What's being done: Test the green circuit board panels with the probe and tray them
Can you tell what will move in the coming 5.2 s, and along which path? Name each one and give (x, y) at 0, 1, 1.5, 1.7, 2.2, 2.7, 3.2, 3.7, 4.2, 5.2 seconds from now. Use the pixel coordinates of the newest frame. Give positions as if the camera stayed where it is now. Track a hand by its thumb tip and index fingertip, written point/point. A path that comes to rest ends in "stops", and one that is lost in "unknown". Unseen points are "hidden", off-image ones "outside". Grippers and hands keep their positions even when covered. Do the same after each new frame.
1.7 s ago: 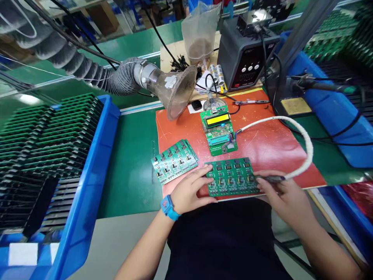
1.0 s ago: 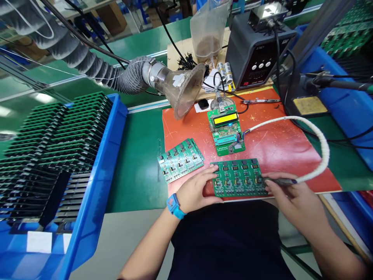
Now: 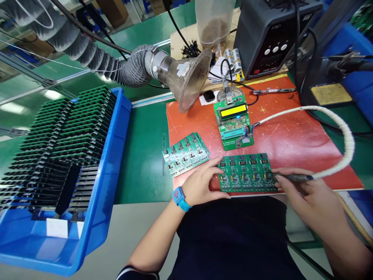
test probe with white-wrapped cable: (298, 178) (295, 178) (294, 177) (298, 177) (294, 178) (284, 178) (281, 178) stops
left hand: (232, 203)/(225, 173) (229, 200)/(222, 177) (228, 199)/(224, 177) (228, 198)/(223, 176) (228, 196)/(224, 176) (228, 196)/(224, 176) (229, 197)/(224, 176) (229, 198)/(224, 176) (239, 199)/(240, 173) (246, 191)/(253, 170)
right hand: (277, 178)/(276, 174) (276, 177)/(275, 173) (276, 177)/(275, 173) (278, 176)/(276, 172) (276, 176)/(274, 173) (267, 178)/(265, 173) stops

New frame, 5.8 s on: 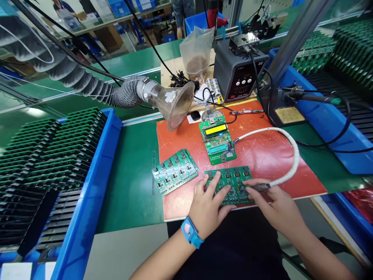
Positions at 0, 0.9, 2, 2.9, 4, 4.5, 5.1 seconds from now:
test probe with white-wrapped cable: (262, 187) (266, 187) (251, 189) (250, 189) hidden (251, 188) (251, 188)
left hand: (231, 206)/(229, 186) (227, 206)/(222, 188) (227, 206)/(220, 189) (224, 208)/(218, 187) (213, 195)/(213, 192) (216, 198)/(213, 188) (225, 210)/(217, 178)
right hand: (248, 188)/(246, 184) (250, 188)/(249, 183) (238, 188)/(237, 187) (237, 191)/(235, 187) unknown

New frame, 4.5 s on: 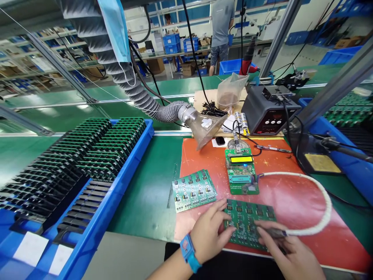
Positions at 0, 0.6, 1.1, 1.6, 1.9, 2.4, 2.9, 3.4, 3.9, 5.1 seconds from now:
test probe with white-wrapped cable: (276, 233) (277, 233) (282, 236) (268, 233) (263, 232) stops
left hand: (234, 232)/(232, 220) (242, 251)/(238, 209) (243, 250)/(238, 208) (243, 249)/(240, 211) (242, 248)/(240, 212) (243, 249)/(240, 212) (245, 255)/(240, 213) (243, 253)/(238, 210) (242, 251)/(237, 207) (242, 251)/(236, 206)
right hand: (259, 233)/(257, 226) (260, 229)/(258, 226) (264, 230)/(261, 226) (253, 228)/(250, 226) stops

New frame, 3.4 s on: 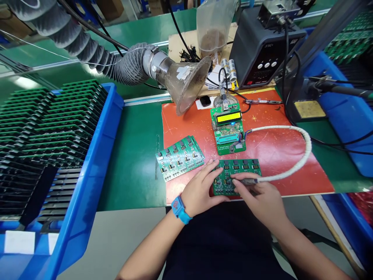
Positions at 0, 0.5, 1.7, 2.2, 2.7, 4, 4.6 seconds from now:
test probe with white-wrapped cable: (249, 182) (249, 181) (250, 182) (240, 183) stops
right hand: (236, 180)/(233, 179) (235, 180)/(233, 180) (237, 180)/(234, 178) (227, 182)/(224, 179) stops

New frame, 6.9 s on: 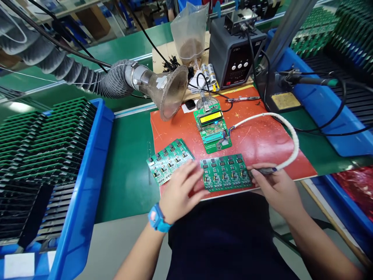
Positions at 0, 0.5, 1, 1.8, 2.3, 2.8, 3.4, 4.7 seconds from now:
left hand: (204, 189)/(201, 169) (212, 195)/(210, 174) (213, 196)/(209, 177) (214, 194)/(215, 176) (220, 197)/(219, 172) (222, 191)/(224, 174) (230, 195)/(235, 170) (227, 190)/(233, 170)

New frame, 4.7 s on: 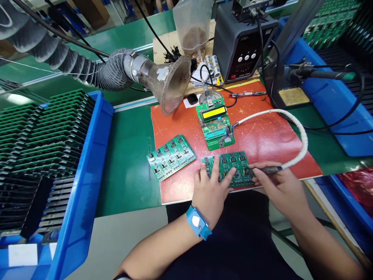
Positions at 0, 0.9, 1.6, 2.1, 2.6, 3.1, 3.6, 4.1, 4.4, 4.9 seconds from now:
test probe with white-wrapped cable: (272, 170) (256, 171) (257, 171) (257, 171) (257, 170) (257, 171) (257, 170) (259, 170) (252, 172) (246, 174)
left hand: (228, 188)/(235, 167) (227, 193)/(223, 165) (218, 190)/(212, 167) stops
right hand: (253, 170)/(253, 167) (242, 171)/(242, 169) (243, 171)/(243, 169) (243, 171)/(242, 169) (243, 171)/(242, 168) (243, 171)/(242, 169) (243, 171)/(243, 168) (245, 171)/(244, 169) (238, 173)/(237, 170) (233, 174)/(232, 171)

